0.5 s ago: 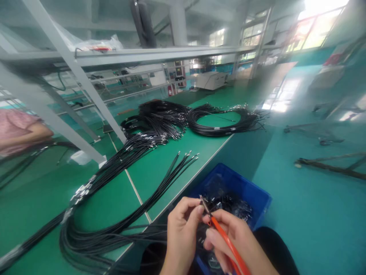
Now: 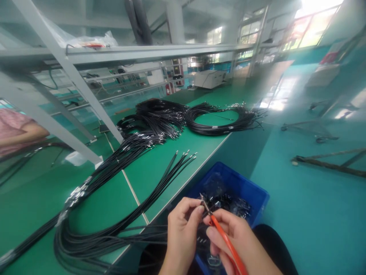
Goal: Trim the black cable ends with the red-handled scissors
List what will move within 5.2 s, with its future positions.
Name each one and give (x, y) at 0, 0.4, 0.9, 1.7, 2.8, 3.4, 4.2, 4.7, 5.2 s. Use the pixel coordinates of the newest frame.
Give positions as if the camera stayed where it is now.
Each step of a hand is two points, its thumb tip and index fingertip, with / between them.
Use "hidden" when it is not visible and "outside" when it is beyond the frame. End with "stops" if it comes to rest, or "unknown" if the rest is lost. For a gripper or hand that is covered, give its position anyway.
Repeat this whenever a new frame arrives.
red-handled scissors: (224, 237) (225, 237) (225, 241) (234, 221) (234, 233) (228, 218) (226, 218) (225, 222) (219, 237)
black cable with stripped end: (202, 203) (200, 204) (203, 204) (210, 211) (203, 210) (208, 217) (204, 217) (207, 212) (198, 207)
left hand: (203, 207)/(205, 208) (202, 207)/(203, 208) (202, 206)/(205, 208) (209, 213)/(210, 222) (205, 212)/(202, 218) (212, 219)/(206, 226) (206, 221)/(204, 225) (212, 216)/(204, 224) (198, 210)/(197, 217)
right hand: (203, 223)/(205, 226) (208, 233)/(207, 233) (208, 246)/(213, 237) (212, 210)/(218, 198) (218, 237)/(213, 236) (206, 207)/(213, 195) (208, 211)/(210, 196) (209, 209)/(215, 197) (208, 221)/(210, 206)

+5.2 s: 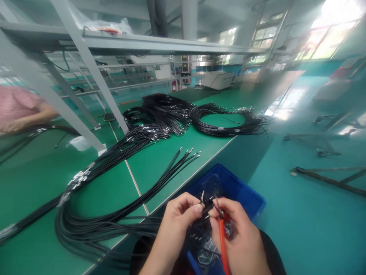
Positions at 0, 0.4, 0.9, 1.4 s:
red-handled scissors: (222, 234) (232, 233) (231, 233) (230, 230)
right hand: (212, 218)/(215, 203) (225, 247)/(211, 232) (223, 234)/(211, 234) (219, 237)/(210, 231)

